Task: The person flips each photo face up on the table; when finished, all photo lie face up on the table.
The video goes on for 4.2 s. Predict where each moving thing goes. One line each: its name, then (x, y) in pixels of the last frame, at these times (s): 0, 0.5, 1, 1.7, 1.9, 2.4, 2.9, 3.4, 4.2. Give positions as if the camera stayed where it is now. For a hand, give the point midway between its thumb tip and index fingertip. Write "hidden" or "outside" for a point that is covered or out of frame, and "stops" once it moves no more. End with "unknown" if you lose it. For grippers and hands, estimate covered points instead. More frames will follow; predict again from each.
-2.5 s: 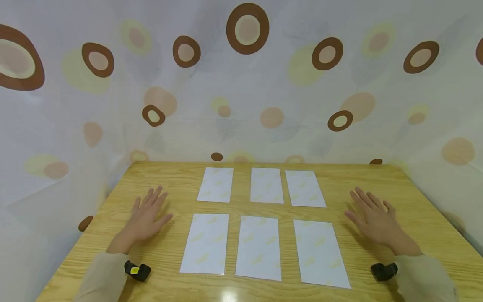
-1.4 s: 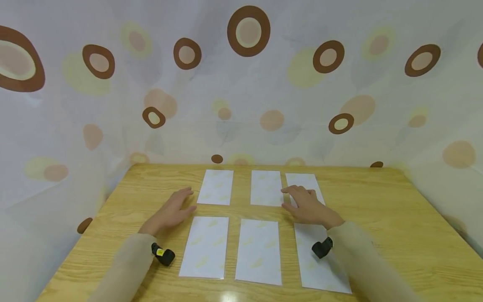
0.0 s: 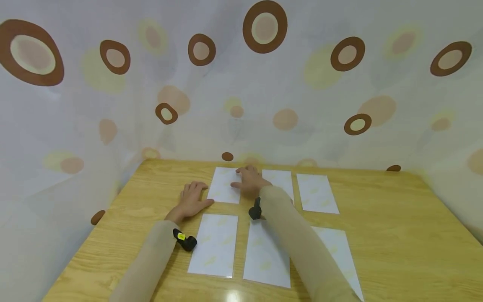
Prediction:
photo of woman sitting on beach: (225, 185) (226, 185) (226, 185) (224, 176) (225, 175) (221, 176) (226, 176) (233, 172) (228, 186)
left hand: (218, 192) (218, 191) (218, 191) (217, 189) (216, 187) (217, 174) (228, 172) (241, 182) (233, 195)
right hand: (240, 177) (239, 176) (240, 176) (242, 162) (241, 163) (236, 172) (238, 162) (237, 171) (244, 181)

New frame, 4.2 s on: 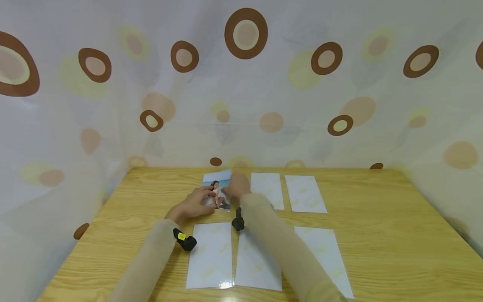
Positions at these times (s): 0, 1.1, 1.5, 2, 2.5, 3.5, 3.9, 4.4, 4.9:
photo of person in red sweater: (267, 190) (267, 190) (267, 190) (267, 190) (268, 191) (262, 184) (262, 183) (264, 186) (262, 180)
left hand: (222, 200) (226, 188) (241, 191) (260, 200) (262, 200) (256, 185) (255, 180) (262, 171) (271, 178)
right hand: (233, 185) (250, 174) (267, 173) (273, 177) (277, 179) (278, 160) (275, 169) (265, 173) (272, 168)

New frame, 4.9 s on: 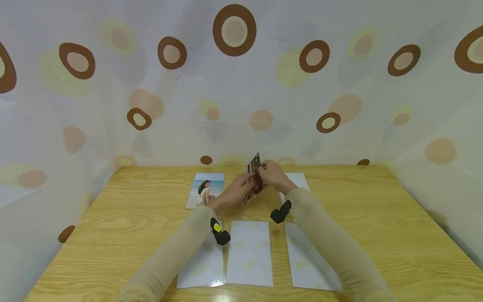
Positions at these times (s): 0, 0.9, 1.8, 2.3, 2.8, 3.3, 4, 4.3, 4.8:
photo of person in red sweater: (253, 178) (254, 190) stops
left hand: (261, 175) (256, 194) (262, 186) (285, 188) (291, 196) (292, 196) (291, 194) (288, 187) (287, 183)
right hand: (263, 166) (269, 186) (276, 178) (298, 180) (303, 185) (306, 183) (306, 176) stops

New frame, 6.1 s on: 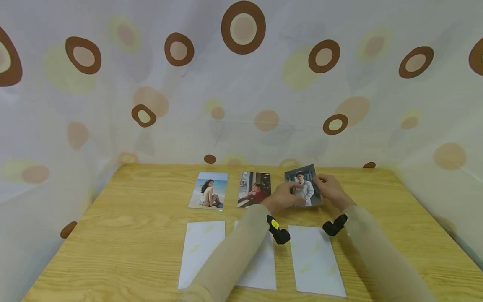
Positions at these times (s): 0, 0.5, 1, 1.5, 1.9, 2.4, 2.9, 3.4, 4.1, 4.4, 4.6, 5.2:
photo of motorcyclist: (202, 251) (202, 251) (202, 251) (202, 251) (202, 251) (202, 251) (199, 257) (201, 259) (194, 239) (187, 241) (186, 239) (192, 244)
left hand: (309, 193) (304, 202) (308, 201) (293, 210) (259, 219) (220, 234) (206, 241) (205, 233) (201, 211) (199, 206) (199, 206) (208, 224)
right hand: (316, 180) (318, 186) (316, 183) (294, 189) (267, 201) (240, 218) (220, 229) (221, 231) (210, 217) (208, 215) (211, 210) (211, 223)

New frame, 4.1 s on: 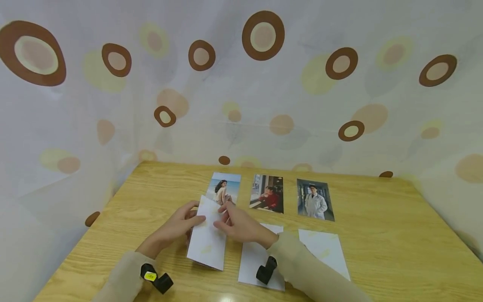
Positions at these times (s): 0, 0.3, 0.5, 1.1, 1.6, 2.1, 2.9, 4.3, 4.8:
photo of motorcyclist: (209, 233) (202, 235) (202, 232) (206, 238) (208, 248) (210, 246) stops
photo of person stretching on beach: (258, 257) (258, 257) (258, 257) (258, 257) (258, 257) (258, 257) (258, 257) (264, 247) (262, 242)
left hand: (214, 210) (213, 204) (213, 204) (221, 222) (217, 239) (218, 238) (228, 232) (258, 228) (264, 214)
right hand: (223, 216) (221, 213) (224, 209) (224, 221) (231, 223) (239, 226) (274, 232) (277, 225) (275, 225)

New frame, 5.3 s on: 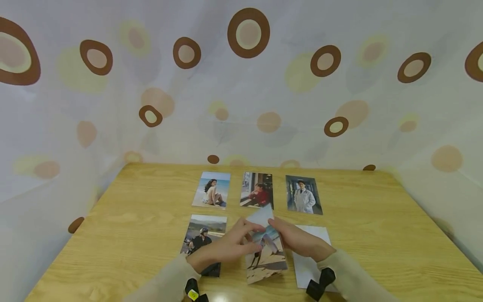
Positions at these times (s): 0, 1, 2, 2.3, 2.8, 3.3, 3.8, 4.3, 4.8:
photo of person in golden field: (312, 261) (312, 261) (312, 261) (312, 261) (319, 258) (319, 255) (320, 251) (316, 247) (326, 252)
left hand: (268, 232) (260, 250) (267, 239) (278, 242) (299, 248) (300, 242) (300, 219) (314, 218) (324, 243)
right hand: (268, 218) (273, 225) (296, 222) (311, 225) (319, 233) (320, 232) (321, 222) (320, 214) (326, 227)

